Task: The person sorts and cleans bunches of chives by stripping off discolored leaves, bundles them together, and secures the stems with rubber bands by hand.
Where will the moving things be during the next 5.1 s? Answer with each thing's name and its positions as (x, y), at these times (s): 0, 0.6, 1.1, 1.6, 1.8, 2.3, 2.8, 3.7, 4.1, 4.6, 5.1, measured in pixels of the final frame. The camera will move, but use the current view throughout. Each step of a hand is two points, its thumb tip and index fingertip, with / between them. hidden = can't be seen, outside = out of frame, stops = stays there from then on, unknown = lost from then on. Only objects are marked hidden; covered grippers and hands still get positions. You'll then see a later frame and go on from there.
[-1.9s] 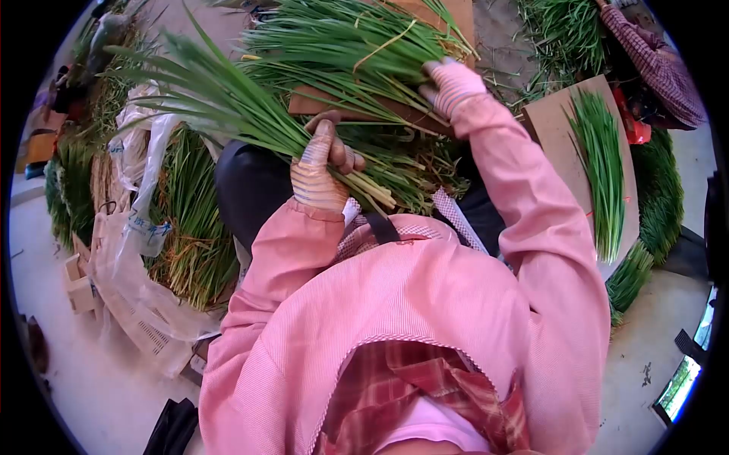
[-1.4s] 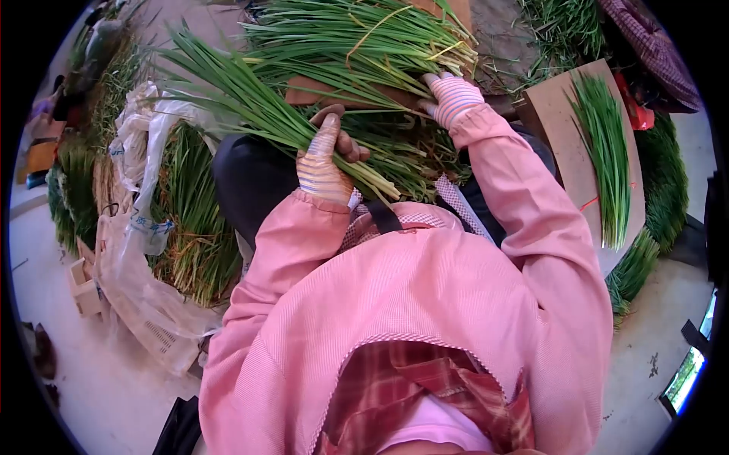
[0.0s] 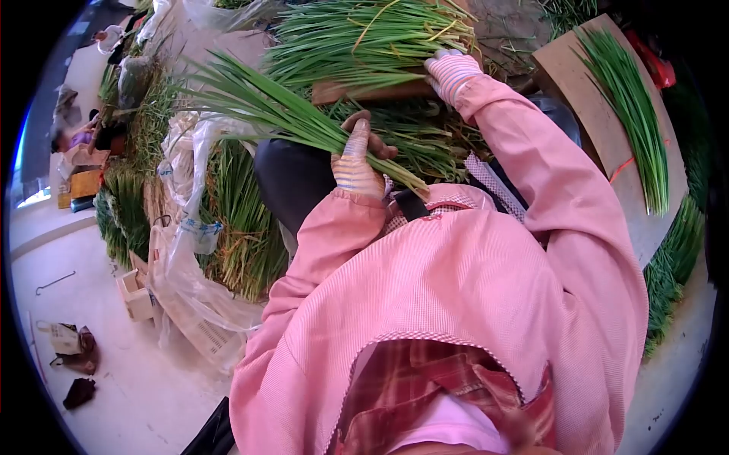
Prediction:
bunch of green chives: (303, 118) (360, 96) (334, 96) (340, 71) (346, 117) (344, 108) (151, 163) (271, 139) (258, 134) (344, 97) (355, 90)
chive stalk with yellowed leaf: hidden hidden hidden hidden hidden hidden hidden (422, 25) hidden (394, 75) (387, 79)
left hand: (362, 123)/(362, 117) (400, 107)/(397, 118) (377, 104)/(370, 111) (378, 87)/(379, 92) (372, 113)/(377, 121) (379, 117)/(383, 121) (180, 122)/(189, 113) (299, 118)/(300, 111) (318, 112)/(317, 107) (388, 96)/(390, 106) (401, 104)/(401, 113)
right hand: (430, 73)/(431, 63) (418, 133)/(416, 134) (394, 115)/(394, 116) (412, 128)/(407, 125) (414, 150)/(413, 143) (390, 122)/(391, 124) (436, 124)/(444, 117) outside unknown

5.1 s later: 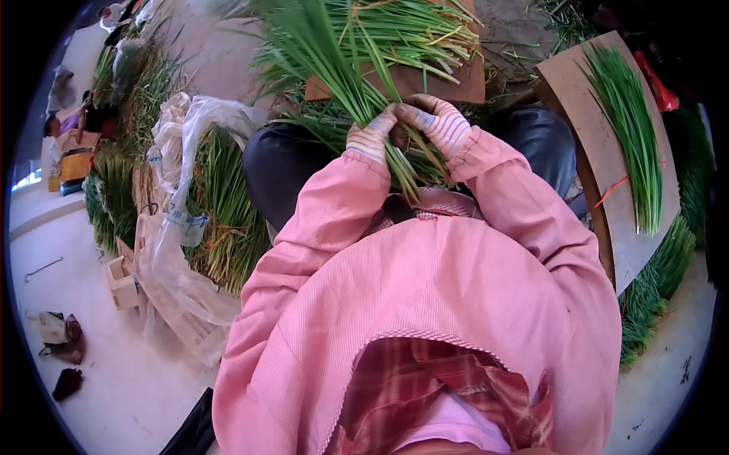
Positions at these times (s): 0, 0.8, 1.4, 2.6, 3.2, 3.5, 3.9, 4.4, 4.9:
bunch of green chives: (351, 91) (262, 103) (312, 118) (225, 141) (249, 139) (250, 138) (325, 106) (349, 98) (285, 94)
chive stalk with yellowed leaf: hidden hidden hidden hidden outside hidden (381, 57) (379, 72) hidden
left hand: (398, 109)/(397, 117) (299, 87)/(300, 99) (342, 104)/(346, 114) (225, 123)/(243, 117) (276, 133)/(284, 121) (279, 126)/(290, 114) (373, 106)/(376, 111) (383, 107)/(388, 116) (324, 93)/(328, 97)
right hand: (400, 107)/(396, 108) (431, 131)/(427, 135) (407, 148)/(406, 135) (458, 102)/(461, 93) outside unknown

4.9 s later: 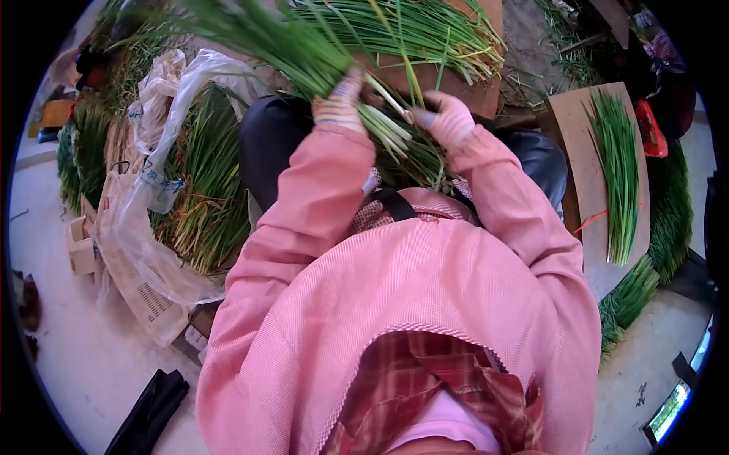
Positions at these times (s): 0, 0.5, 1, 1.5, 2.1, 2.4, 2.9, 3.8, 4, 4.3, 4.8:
bunch of green chives: (313, 63) (342, 64) (364, 85) (159, 93) (358, 48) (302, 61) (272, 54) (342, 72) (362, 83) (213, 85) (284, 75)
thin chive stalk: outside outside outside outside outside outside outside (459, 11) hidden hidden hidden
left hand: (356, 72)/(355, 77) (378, 74)/(381, 79) (403, 108)/(399, 110) (205, 53)/(212, 60) (405, 74)/(400, 65) (345, 64)/(342, 69) (334, 62)/(327, 53) (397, 90)/(396, 82) (390, 99)/(400, 97) (283, 67)/(272, 45) (336, 79)/(335, 68)
right hand: (408, 118)/(408, 112) (413, 126)/(410, 118) (407, 122)/(404, 121) (445, 151)/(453, 143) (462, 72)/(470, 48) (454, 64)/(463, 41) (497, 36)/(502, 28) (516, 49)/(504, 38) (428, 139)/(417, 131) (466, 69)/(471, 60) (494, 37)/(493, 35)

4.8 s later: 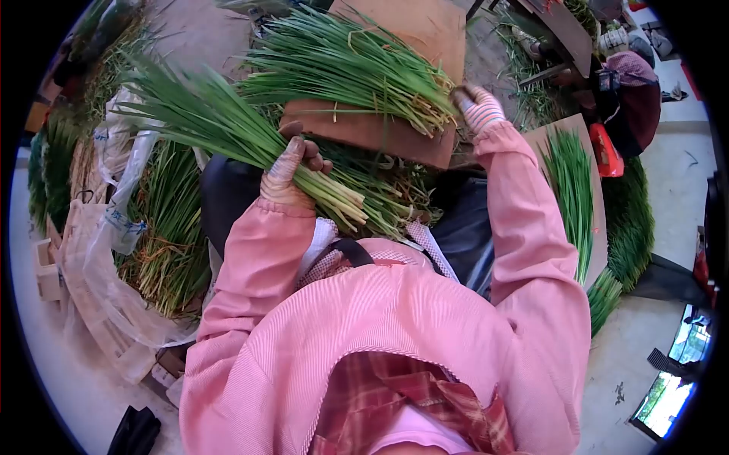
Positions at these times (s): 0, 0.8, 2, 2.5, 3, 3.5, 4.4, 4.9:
bunch of green chives: (245, 136) (358, 112) (225, 138) (228, 131) (348, 120) (177, 141) (147, 174) (190, 159)
left hand: (295, 143)/(295, 128) (394, 125)/(389, 130) (249, 138)/(245, 118) (260, 132)/(264, 132) (382, 144)/(374, 138) (229, 132)/(217, 124) (215, 165)/(196, 142) (243, 174)/(238, 142)
right hand: (454, 88)/(454, 85) (412, 145)/(404, 139) (428, 106)/(434, 103) (469, 94)/(472, 89) (400, 185)/(399, 169) (402, 181)/(405, 173) (422, 105)/(419, 97) (449, 100)/(447, 98)

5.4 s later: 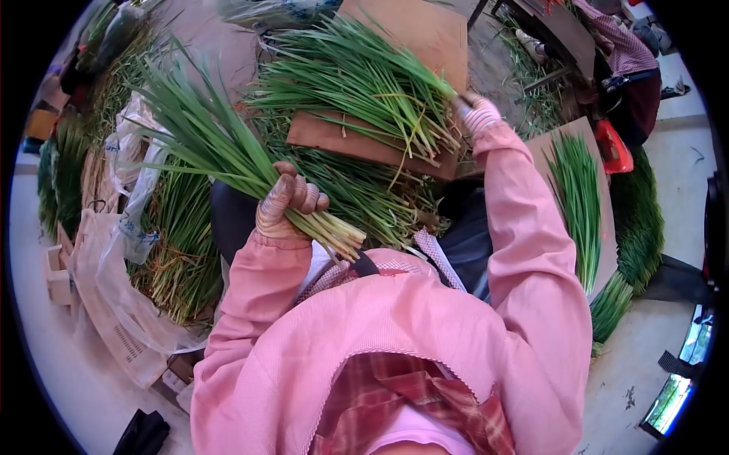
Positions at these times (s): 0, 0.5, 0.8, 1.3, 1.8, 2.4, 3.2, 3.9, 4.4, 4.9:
bunch of green chives: (239, 157) (279, 153) (323, 149) (323, 152) (293, 142) (284, 122) (320, 147) (265, 135) (307, 164) (298, 158)
small handful of chive stalks: (410, 66) (441, 65) (383, 139) (366, 170) (339, 153) hidden hidden hidden hidden hidden
left hand: (283, 177)/(288, 167) (327, 172)/(325, 153) (346, 161)/(351, 156) (359, 169)/(356, 166) (331, 143)/(325, 156) (330, 129)/(325, 136) (360, 161)/(356, 165) (302, 137)/(309, 142) (339, 188)/(350, 171) (332, 171)/(330, 172)
right hand: (451, 101)/(454, 99) (485, 119)/(478, 111) (441, 187)/(429, 173) (423, 199)/(403, 201) (390, 151)/(384, 150) (394, 182)/(398, 153) (387, 180)/(382, 181) (404, 153)/(398, 155) (358, 223)/(356, 224) (373, 245)/(381, 247)

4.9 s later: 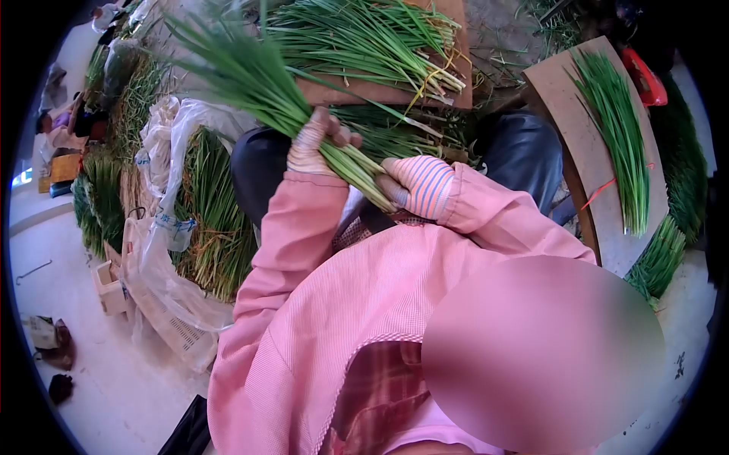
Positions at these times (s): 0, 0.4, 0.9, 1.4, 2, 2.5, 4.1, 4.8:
bunch of green chives: (285, 108) (212, 98) (279, 92) (338, 92) (307, 99) (252, 99) (640, 96) outside
left hand: (318, 111)/(321, 114) (238, 87)/(249, 88) (325, 91)/(322, 88) (365, 94)/(377, 91) (348, 93)/(347, 84) (298, 83)/(312, 79) (636, 123)/(641, 99) outside
right hand: (382, 181)/(394, 184) (426, 71)/(434, 58) (436, 48)/(441, 37) (399, 130)/(393, 112) (372, 103)/(370, 100) (367, 118)/(363, 114) unknown

